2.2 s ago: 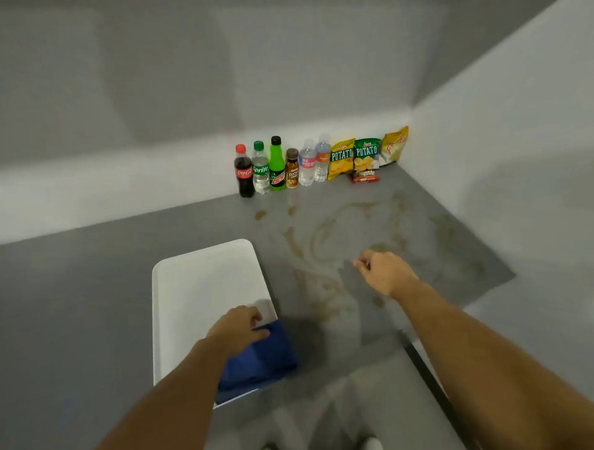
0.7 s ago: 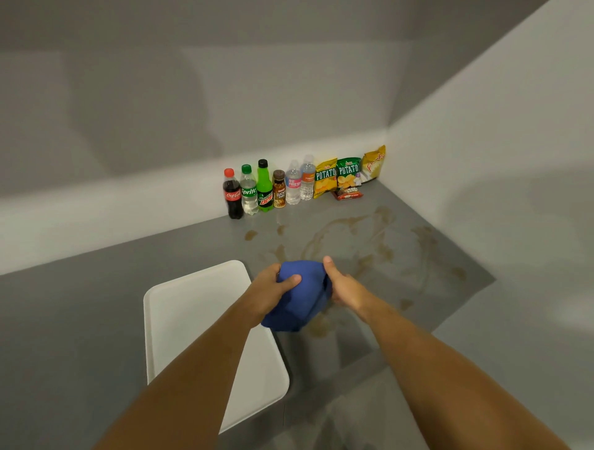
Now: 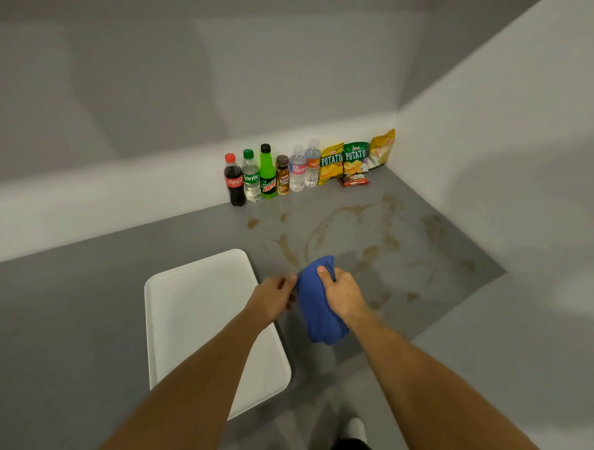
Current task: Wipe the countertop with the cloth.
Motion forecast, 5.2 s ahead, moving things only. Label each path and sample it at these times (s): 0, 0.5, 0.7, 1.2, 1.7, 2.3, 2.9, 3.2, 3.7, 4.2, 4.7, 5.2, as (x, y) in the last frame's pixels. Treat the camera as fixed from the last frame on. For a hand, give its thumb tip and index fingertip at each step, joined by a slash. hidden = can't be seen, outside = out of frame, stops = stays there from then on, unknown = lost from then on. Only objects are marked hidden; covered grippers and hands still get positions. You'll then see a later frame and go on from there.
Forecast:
blue cloth: (317, 302) (309, 309) (312, 313) (308, 307) (290, 290) (320, 270) (321, 297) (322, 280) (362, 294) (344, 292) (376, 265) (389, 294)
left hand: (293, 273)/(295, 290) (277, 275)/(274, 289) (277, 275)/(274, 292) (277, 263)/(271, 280) (267, 255)/(262, 271) (273, 256)/(267, 271) (284, 262)/(279, 278) (288, 265)/(281, 280) (294, 274)/(287, 289) (306, 279)/(299, 293) (328, 274)/(325, 275) (346, 276)/(342, 267)
right hand: (321, 267)/(324, 288) (307, 276)/(310, 282) (307, 284)/(315, 286) (302, 299)/(308, 275) (279, 292)/(276, 273) (309, 272)/(311, 254) (302, 299)/(311, 279) (308, 283)/(309, 264) (349, 292)/(355, 271) (330, 290)/(336, 270) (364, 262)/(369, 246) (373, 292)/(384, 275)

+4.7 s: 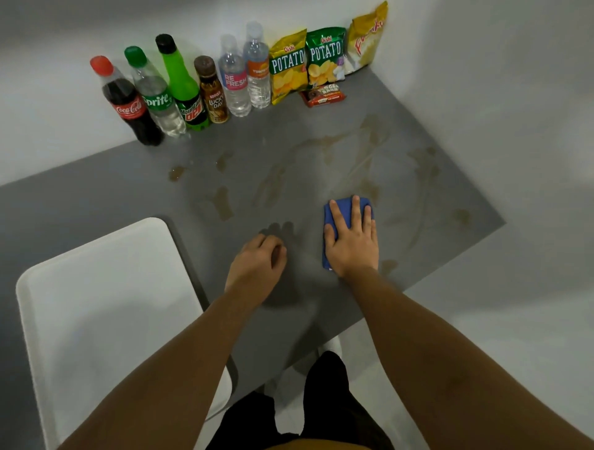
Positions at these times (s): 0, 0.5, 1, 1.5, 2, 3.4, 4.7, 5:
blue cloth: (346, 228) (361, 266) (349, 219) (392, 217) (365, 256) (364, 267) (299, 259) (306, 264)
left hand: (280, 250)/(276, 250) (306, 248)/(302, 232) (308, 250)/(300, 224) (308, 249)/(302, 223) (308, 250)/(301, 224) (309, 250)/(302, 223) (262, 265)/(254, 248) (308, 259)/(289, 235)
right hand: (330, 225)/(338, 201) (340, 265)/(356, 241) (331, 220)/(338, 196) (377, 210)/(388, 191) (345, 251)/(363, 228) (343, 267)/(357, 242) (281, 261)/(287, 232) (329, 230)/(329, 211)

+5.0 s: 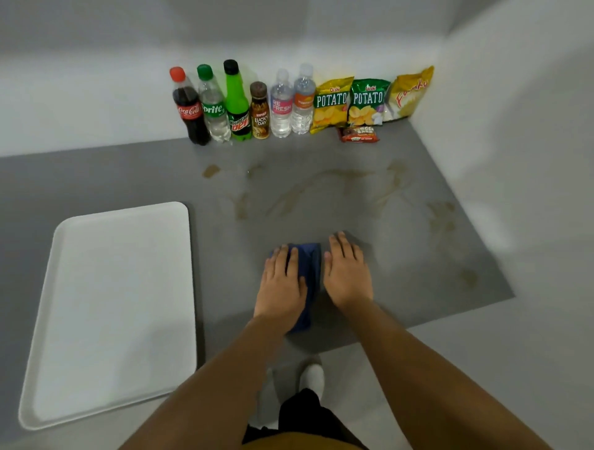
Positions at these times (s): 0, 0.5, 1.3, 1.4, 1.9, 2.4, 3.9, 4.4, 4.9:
blue cloth: (299, 278) (254, 271) (236, 205) (243, 211) (225, 217) (216, 173) (279, 193) (263, 218) (279, 195)
left hand: (301, 274)/(290, 248) (270, 278)/(253, 252) (250, 210)/(238, 191) (257, 216)/(245, 195) (241, 221)/(223, 203) (230, 175)/(217, 158) (291, 199)/(285, 177) (275, 226)/(268, 202) (291, 201)/(285, 179)
right hand: (329, 253)/(335, 236) (316, 252)/(320, 230) stops

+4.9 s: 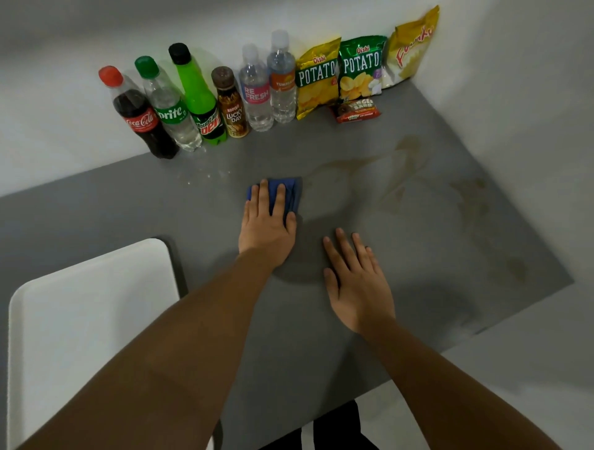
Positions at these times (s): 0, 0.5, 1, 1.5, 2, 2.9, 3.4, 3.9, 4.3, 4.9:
blue cloth: (273, 206) (306, 247) (302, 243) (313, 187) (355, 216) (380, 184) (366, 210) (386, 167) (412, 196) (392, 150)
left hand: (289, 211)/(277, 185) (321, 249)/(308, 219) (258, 220)/(251, 197) (263, 219)/(255, 195) (264, 220)/(256, 196) (264, 220)/(256, 196) (304, 207)/(293, 187) (320, 208)/(309, 186) stops
right hand: (329, 268)/(332, 239) (341, 263)/(348, 234) (280, 243)/(289, 216) (293, 186)/(297, 162) (333, 217)/(343, 192) (360, 179)/(367, 157) (344, 206)/(352, 183) (367, 160)/(375, 141) (390, 189)/(402, 167) (373, 144)/(381, 125)

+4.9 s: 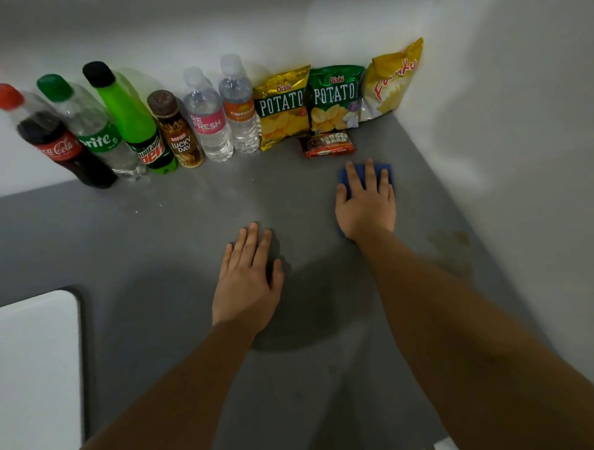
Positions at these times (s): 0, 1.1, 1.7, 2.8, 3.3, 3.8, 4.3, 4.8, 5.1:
blue cloth: (366, 193) (377, 227) (439, 250) (463, 303) (453, 317) (489, 354) (458, 335) (481, 333) (447, 368)
left hand: (275, 260)/(263, 230) (275, 261)/(264, 231) (275, 261)/(264, 231) (276, 261)/(265, 232) (275, 261)/(264, 233) (274, 262)/(263, 233) (302, 281)/(293, 250) stops
right hand: (344, 185)/(355, 163) (353, 219)/(365, 194) (416, 238)/(432, 215) (439, 285)/(459, 261) (428, 300)/(447, 274) (465, 332)/(491, 310) (432, 317)/(452, 289) (454, 312)/(474, 287) (417, 353)/(439, 322)

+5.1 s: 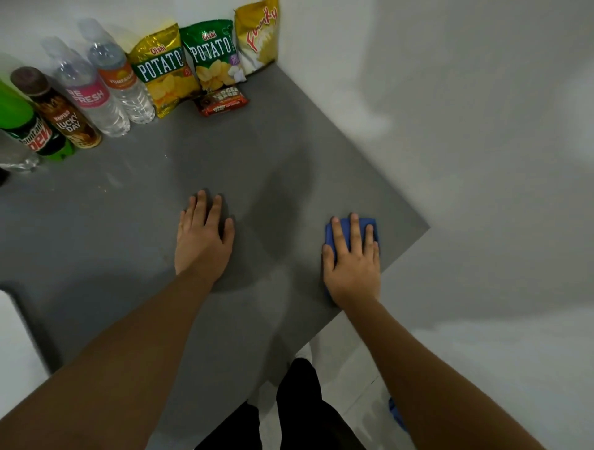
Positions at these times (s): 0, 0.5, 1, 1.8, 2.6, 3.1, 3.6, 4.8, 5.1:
blue cloth: (351, 250) (267, 238) (282, 215) (191, 268) (248, 304) (200, 297) (286, 271) (171, 287) (212, 306)
left hand: (227, 219)/(214, 198) (196, 227)/(184, 217) (173, 238)/(159, 225) (134, 261)/(121, 249) (94, 278)/(90, 305) (99, 284)/(93, 314) (107, 306)/(104, 334) (70, 302)/(70, 331) (78, 298)/(84, 320)
right hand: (328, 246)/(340, 220) (242, 250)/(242, 220) (260, 222)/(261, 196) (167, 290)/(160, 260) (222, 316)/(228, 279) (174, 313)/(174, 280) (260, 272)/(266, 239) (148, 310)/(141, 279) (188, 322)/(185, 285)

